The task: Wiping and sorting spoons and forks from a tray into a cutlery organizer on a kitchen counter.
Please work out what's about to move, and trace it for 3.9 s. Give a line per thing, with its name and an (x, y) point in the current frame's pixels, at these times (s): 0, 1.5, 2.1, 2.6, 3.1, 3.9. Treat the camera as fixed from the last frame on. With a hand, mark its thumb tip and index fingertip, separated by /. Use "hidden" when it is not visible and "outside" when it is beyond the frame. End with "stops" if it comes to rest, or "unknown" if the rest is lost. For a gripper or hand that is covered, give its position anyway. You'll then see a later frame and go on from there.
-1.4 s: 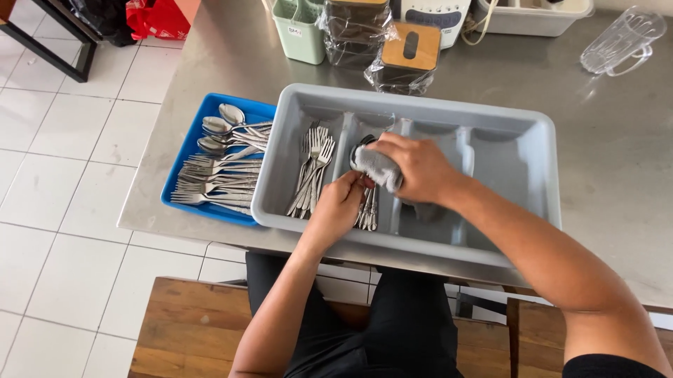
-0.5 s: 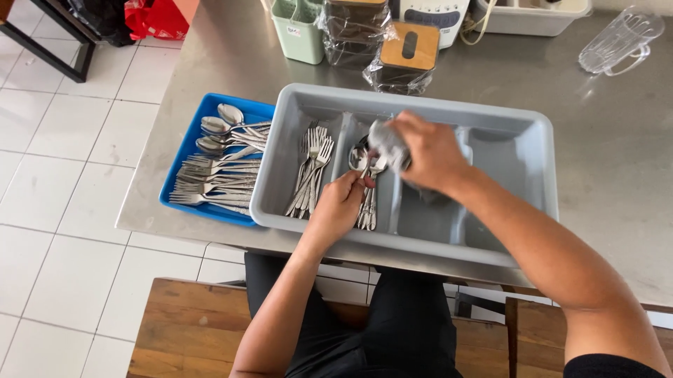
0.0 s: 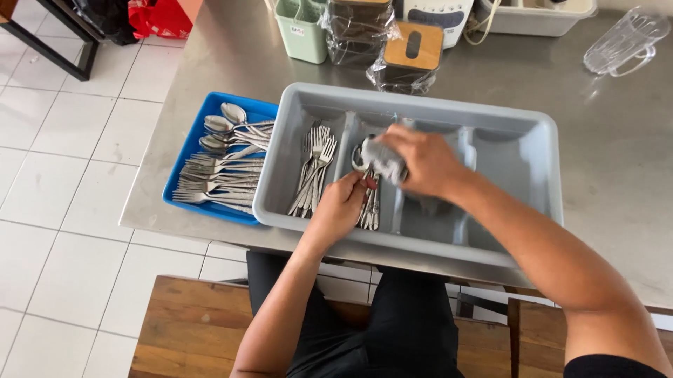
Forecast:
grey cloth: (386, 162) (386, 151) (387, 158) (423, 134) (412, 134) (420, 130)
steel fork: (367, 173) (369, 170) (368, 172) (374, 162) (363, 160) (361, 157)
left hand: (360, 187)/(374, 191) (360, 187)/(373, 192) (360, 187)/(373, 192) (360, 187)/(375, 191) (352, 181)/(369, 186) (349, 168)/(369, 181)
right hand: (386, 173)/(377, 146) (395, 157)/(384, 135) (393, 167)/(380, 141) (409, 124)/(413, 108) (397, 124)/(407, 113) (408, 118)/(418, 109)

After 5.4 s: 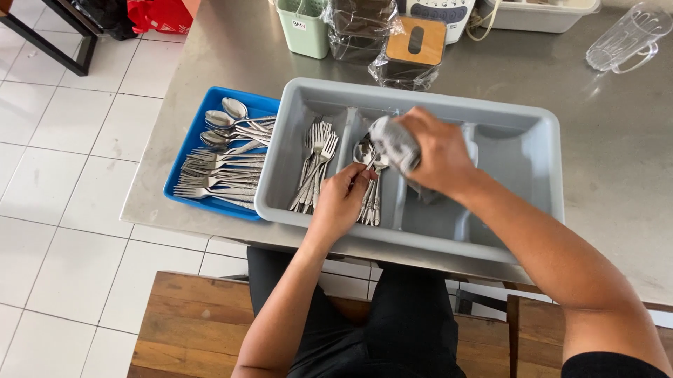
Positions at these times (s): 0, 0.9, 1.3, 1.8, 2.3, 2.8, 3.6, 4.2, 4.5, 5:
grey cloth: (396, 147) (391, 151) (419, 132) (411, 142) (404, 143) (401, 152) (397, 157) (406, 145) (410, 143) (398, 158)
right hand: (392, 147)/(389, 131) (390, 155)/(387, 132) (408, 121)/(417, 112) (400, 141)/(405, 123) (398, 145)/(397, 128) (395, 158)/(390, 138) (393, 167)/(386, 139) (398, 150)/(398, 128) (401, 147)/(402, 127) (390, 164)/(385, 141)

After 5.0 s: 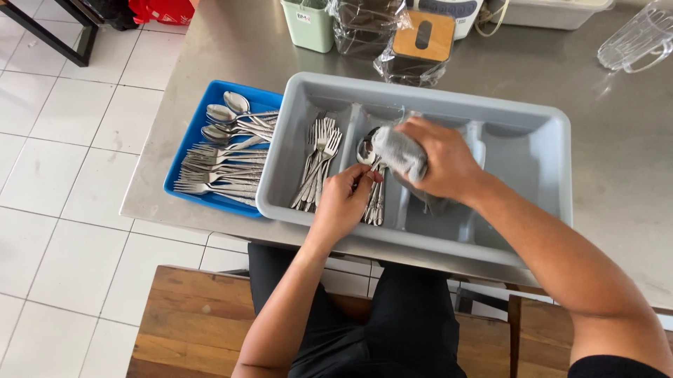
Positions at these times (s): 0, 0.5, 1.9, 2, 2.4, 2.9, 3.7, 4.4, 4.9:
grey cloth: (402, 156) (412, 140) (435, 127) (428, 128) (420, 139) (419, 141) stops
steel fork: (375, 165) (378, 162) (379, 160) (371, 158) (310, 145) (271, 150) hidden hidden hidden
left hand: (368, 178)/(381, 184) (367, 178)/(379, 184) (368, 179)/(382, 186) (361, 177)/(375, 184) (304, 166)/(323, 169) (277, 161)/(284, 155) (288, 143)/(275, 133) (227, 182)/(227, 174) (223, 177)/(229, 175)
right hand: (393, 163)/(389, 138) (404, 146)/(405, 124) (419, 116)/(429, 103) (412, 117)/(423, 104) (408, 128)/(413, 117) (409, 130)/(413, 123) (409, 134)/(412, 119) stops

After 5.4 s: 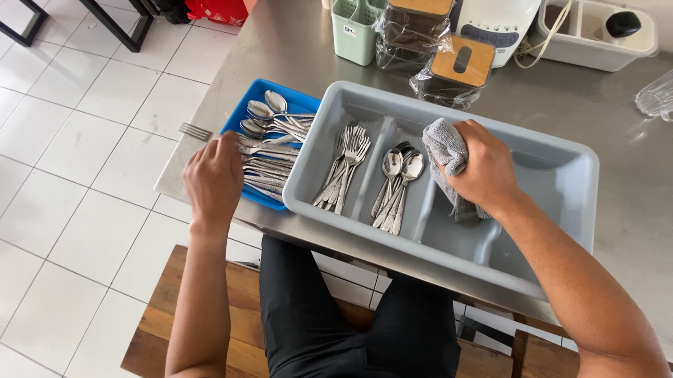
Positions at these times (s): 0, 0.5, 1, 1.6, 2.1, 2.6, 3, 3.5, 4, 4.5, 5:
grey cloth: (446, 158) (447, 158) (446, 158) (448, 155) (439, 163) (428, 163) (424, 169) (417, 176) (406, 194) (413, 177) (429, 163)
steel fork: (219, 141) (281, 140) (335, 161) (374, 151) (392, 169) (390, 171) (392, 169) (393, 171) (405, 172) (390, 185) (396, 177)
left hand: (233, 145)/(235, 142) (274, 144)/(275, 138) (332, 161)/(333, 158) (365, 178)/(381, 180) (384, 197)/(394, 189) (383, 203)/(388, 197) (390, 204)/(385, 199) (393, 203)/(386, 198) (392, 205)/(382, 205) (396, 208)/(390, 204) (398, 205)/(390, 203)
right hand: (438, 156)/(446, 138) (437, 156)/(446, 136) (436, 158)/(445, 137) (440, 149)/(442, 129) (432, 159)/(428, 141) (427, 162)/(421, 146) (422, 164)/(416, 148) (414, 169)/(411, 155) (402, 202)/(398, 177) (410, 193)/(411, 160) (422, 174)/(428, 143)

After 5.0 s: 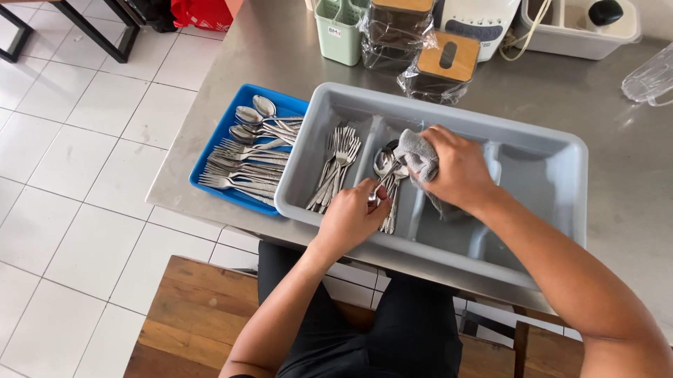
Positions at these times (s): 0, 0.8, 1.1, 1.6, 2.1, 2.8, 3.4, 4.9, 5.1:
grey cloth: (419, 160) (424, 155) (406, 169) (421, 154) (420, 155) (424, 150) (403, 176) (426, 150) (402, 184)
right hand: (412, 171)/(417, 140) (420, 169)/(423, 136) (405, 184)/(405, 152) (413, 160)/(420, 139) (414, 170)/(420, 139) (416, 157)/(425, 136) (398, 189)/(397, 161) (418, 159)/(426, 135) (393, 191)/(392, 167)

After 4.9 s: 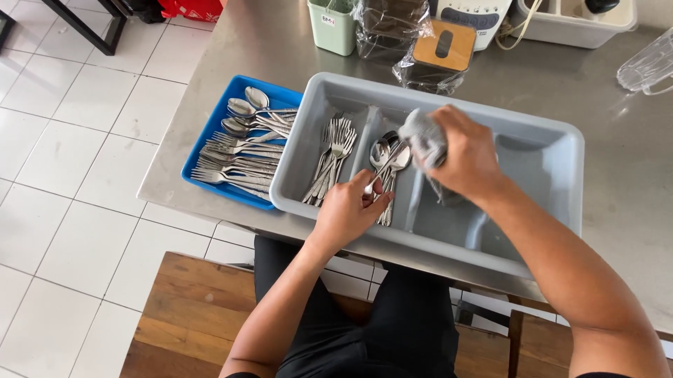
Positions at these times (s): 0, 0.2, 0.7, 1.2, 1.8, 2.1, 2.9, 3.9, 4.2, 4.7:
grey cloth: (424, 142) (400, 176) (400, 173) (420, 144) (413, 159) (426, 143) (429, 142) (452, 146) (451, 142) (420, 148)
steel fork: (384, 166) (376, 179) (376, 177) (383, 166) (383, 171) (386, 166) (386, 165) (383, 145) (387, 149) (383, 165)
left hand: (389, 200)/(375, 195) (389, 199)/(375, 196) (389, 199)/(376, 195) (387, 200)/(375, 196) (388, 199)/(374, 197) (388, 200)/(377, 197) (389, 200)/(376, 195) (367, 169)/(381, 191) (373, 175)/(382, 189) (385, 192)/(382, 191)
right hand: (415, 151)/(423, 127) (390, 183)/(389, 159) (393, 176)/(393, 156) (411, 152)/(419, 128) (403, 173)/(409, 141) (419, 146)/(427, 125) (418, 146)/(426, 123) (469, 114)/(458, 104) (459, 108)/(460, 90) (400, 150)/(420, 122)

